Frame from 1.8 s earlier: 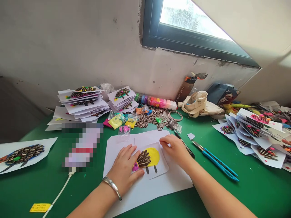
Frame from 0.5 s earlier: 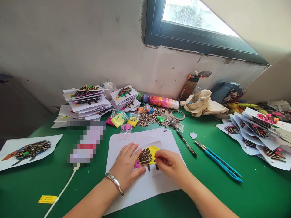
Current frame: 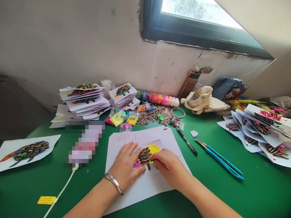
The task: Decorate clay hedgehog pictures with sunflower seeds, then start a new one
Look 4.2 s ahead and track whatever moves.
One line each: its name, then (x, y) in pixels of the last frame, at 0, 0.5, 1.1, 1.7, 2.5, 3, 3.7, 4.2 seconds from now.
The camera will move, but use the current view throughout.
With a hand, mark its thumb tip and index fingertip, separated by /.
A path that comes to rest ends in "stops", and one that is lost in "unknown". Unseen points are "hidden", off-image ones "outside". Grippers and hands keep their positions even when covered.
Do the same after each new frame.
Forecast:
right hand: (157, 160)/(152, 161) (157, 161)/(151, 162) (156, 161)/(150, 163) (157, 160)/(154, 164) (155, 162)/(152, 164) (156, 169)/(150, 170) (166, 146)/(161, 145) (169, 116)/(167, 110)

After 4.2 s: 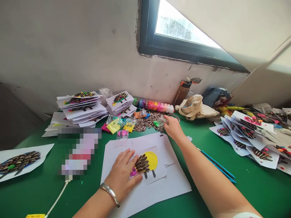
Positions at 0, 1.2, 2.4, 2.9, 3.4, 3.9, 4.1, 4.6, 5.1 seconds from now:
striped sunflower seed: hidden hidden (153, 127) (152, 150) (146, 154) stops
right hand: (165, 123)/(163, 117) (150, 129)/(148, 130) (157, 128)/(153, 127) (154, 145)/(151, 146) (149, 150)/(147, 153) (149, 152)/(146, 157) (150, 152)/(145, 152) (149, 151)/(148, 155) (154, 133)/(152, 137)

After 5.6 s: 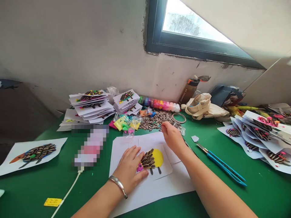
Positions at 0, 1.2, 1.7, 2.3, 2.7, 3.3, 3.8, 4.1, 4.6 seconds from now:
striped sunflower seed: (162, 125) (152, 152) stops
striped sunflower seed: hidden hidden hidden hidden hidden hidden (156, 124) (159, 148) (155, 155)
right hand: (163, 128)/(160, 129) (157, 151)/(153, 154) (157, 152)/(153, 152) (156, 151)/(154, 155) (164, 136)/(161, 138) (162, 129)/(160, 129) (161, 127)/(158, 127) (162, 146)/(159, 145) (159, 153)/(155, 155)

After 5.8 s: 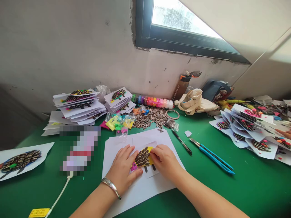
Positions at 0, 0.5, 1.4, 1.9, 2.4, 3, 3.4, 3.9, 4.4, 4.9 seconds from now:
striped sunflower seed: (160, 130) (160, 130) (153, 153) (150, 156) stops
striped sunflower seed: hidden hidden hidden hidden hidden hidden hidden hidden (157, 124) (162, 129)
right hand: (154, 153)/(153, 158) (164, 131)/(161, 134) (156, 155)/(153, 157) (155, 155)/(151, 158) (153, 157)/(149, 160) (154, 157)/(152, 160) (154, 157)/(152, 160) (168, 133)/(164, 134) (159, 127)/(158, 129) (168, 134)/(163, 133)

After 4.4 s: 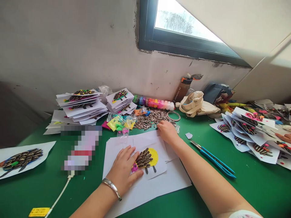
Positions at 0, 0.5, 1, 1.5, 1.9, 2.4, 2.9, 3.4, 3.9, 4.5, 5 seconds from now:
striped sunflower seed: (158, 125) (163, 130) (157, 157) (153, 160) stops
right hand: (160, 128)/(159, 130) (169, 136)/(164, 134) (164, 159)/(156, 159) (159, 161)/(151, 162) (158, 161)/(152, 165) (159, 161)/(152, 161) (159, 162)/(154, 163) (158, 161)/(154, 161) (157, 161)/(154, 161) (157, 159)/(154, 162) (156, 161)/(154, 164)

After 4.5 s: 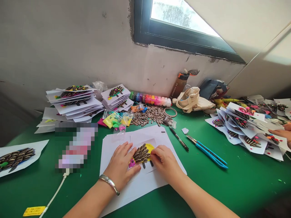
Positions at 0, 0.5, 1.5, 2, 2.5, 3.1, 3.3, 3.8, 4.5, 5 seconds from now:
striped sunflower seed: (163, 131) (163, 131) (163, 131) (163, 131) (163, 131) (163, 131) (163, 131) (162, 136) (149, 160) (149, 160)
right hand: (154, 155)/(151, 158) (153, 157)/(151, 159) (156, 160)/(149, 158) (156, 160)/(151, 159) (155, 161)/(149, 158) (163, 145)/(159, 143) (166, 132)/(162, 130) (165, 141)/(160, 139) (154, 159)/(149, 160) (154, 158)/(148, 162)

